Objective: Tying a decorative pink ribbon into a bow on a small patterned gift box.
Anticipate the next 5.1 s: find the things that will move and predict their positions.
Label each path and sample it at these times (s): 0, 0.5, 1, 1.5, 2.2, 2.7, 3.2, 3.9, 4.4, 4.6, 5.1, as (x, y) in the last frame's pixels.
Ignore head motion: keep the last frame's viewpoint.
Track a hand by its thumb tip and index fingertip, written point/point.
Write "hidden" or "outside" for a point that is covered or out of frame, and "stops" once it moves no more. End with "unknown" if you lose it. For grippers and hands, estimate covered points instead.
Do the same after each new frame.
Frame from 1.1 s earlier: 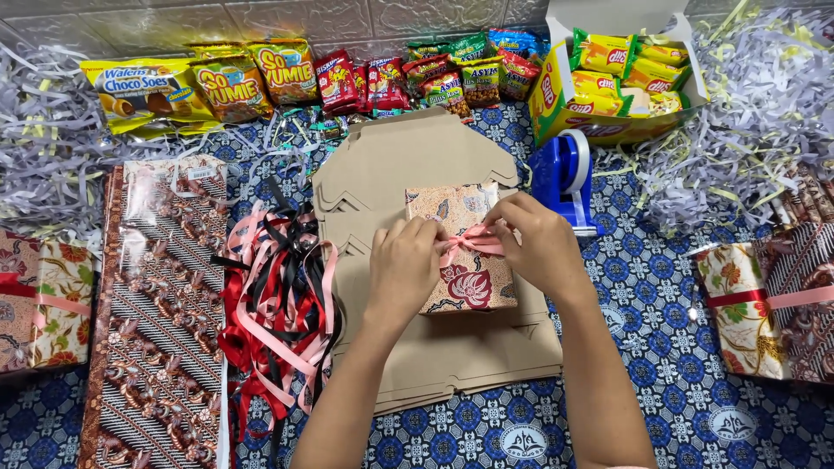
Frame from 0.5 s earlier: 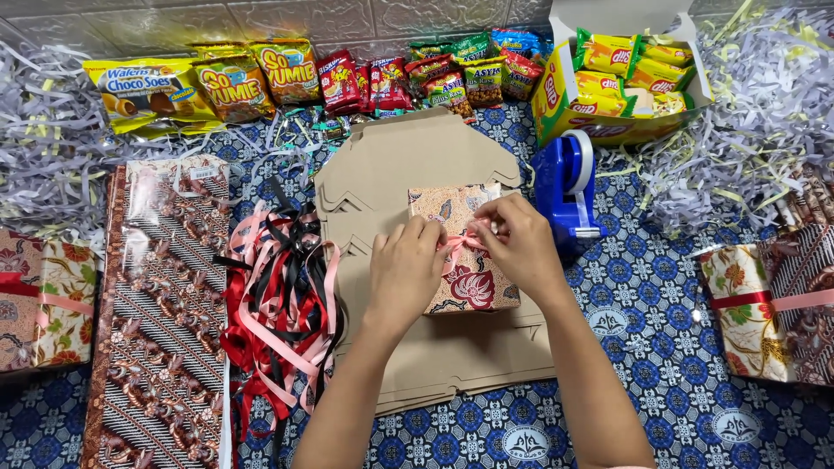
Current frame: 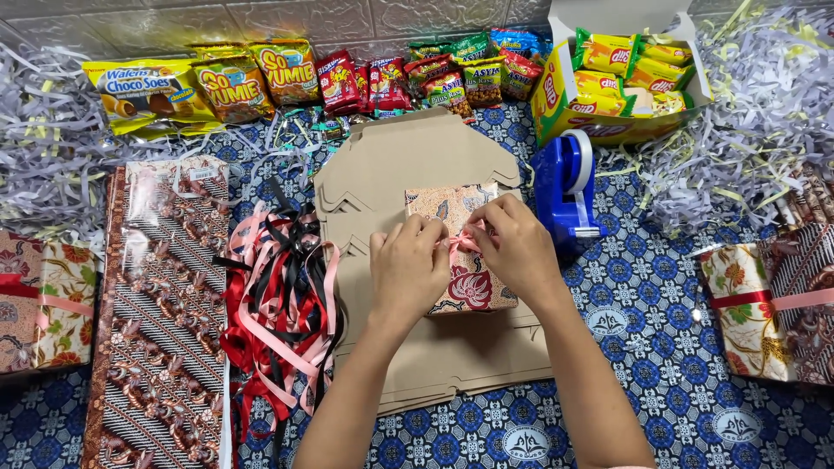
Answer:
left hand: (445, 246)/(445, 246) (445, 260)/(443, 254) (443, 254)/(445, 254) (444, 249)/(442, 251) (435, 253)/(443, 250) (439, 259)/(433, 246) (444, 258)/(434, 252) (434, 247)/(422, 242) (436, 248)/(426, 245) (444, 245)/(426, 242) (431, 267)/(433, 248)
right hand: (469, 231)/(472, 225) (458, 252)/(455, 242) (458, 253)/(461, 243) (460, 246)/(463, 240) (456, 253)/(461, 245) (466, 224)/(469, 210) (464, 224)/(472, 223) (476, 226)/(473, 216) (482, 224)/(508, 227) (483, 222)/(507, 229) (491, 255)/(488, 248)

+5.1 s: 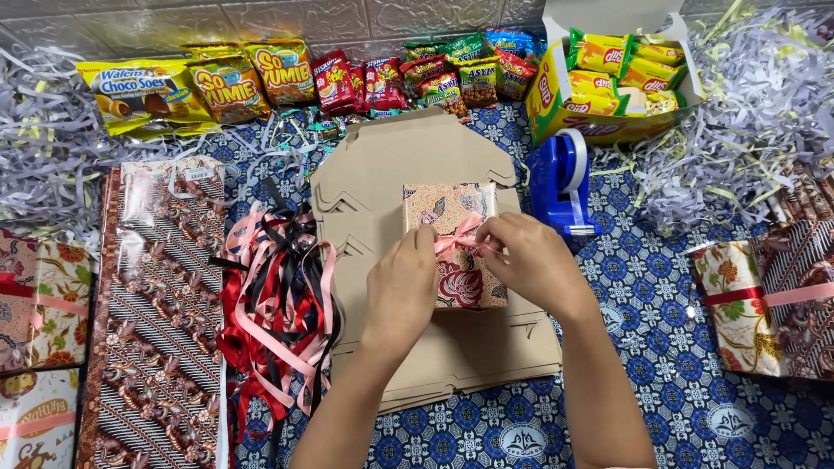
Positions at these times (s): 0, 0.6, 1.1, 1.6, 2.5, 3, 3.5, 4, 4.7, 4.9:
left hand: (427, 265)/(430, 246) (469, 321)/(477, 298) (442, 254)/(428, 249) (447, 245)/(432, 247) (423, 231)/(429, 223) (420, 232)/(426, 223) (416, 220)/(412, 218) (419, 231)/(412, 199) (417, 241)/(402, 205) (413, 242)/(402, 204)
right hand: (487, 253)/(484, 246) (501, 317)/(485, 301) (455, 221)/(476, 221) (462, 220)/(477, 228) (471, 217)/(480, 227) (473, 216)/(482, 226) (528, 183)/(514, 195) (501, 219)/(502, 180) (488, 229)/(498, 185) (486, 228)/(511, 186)

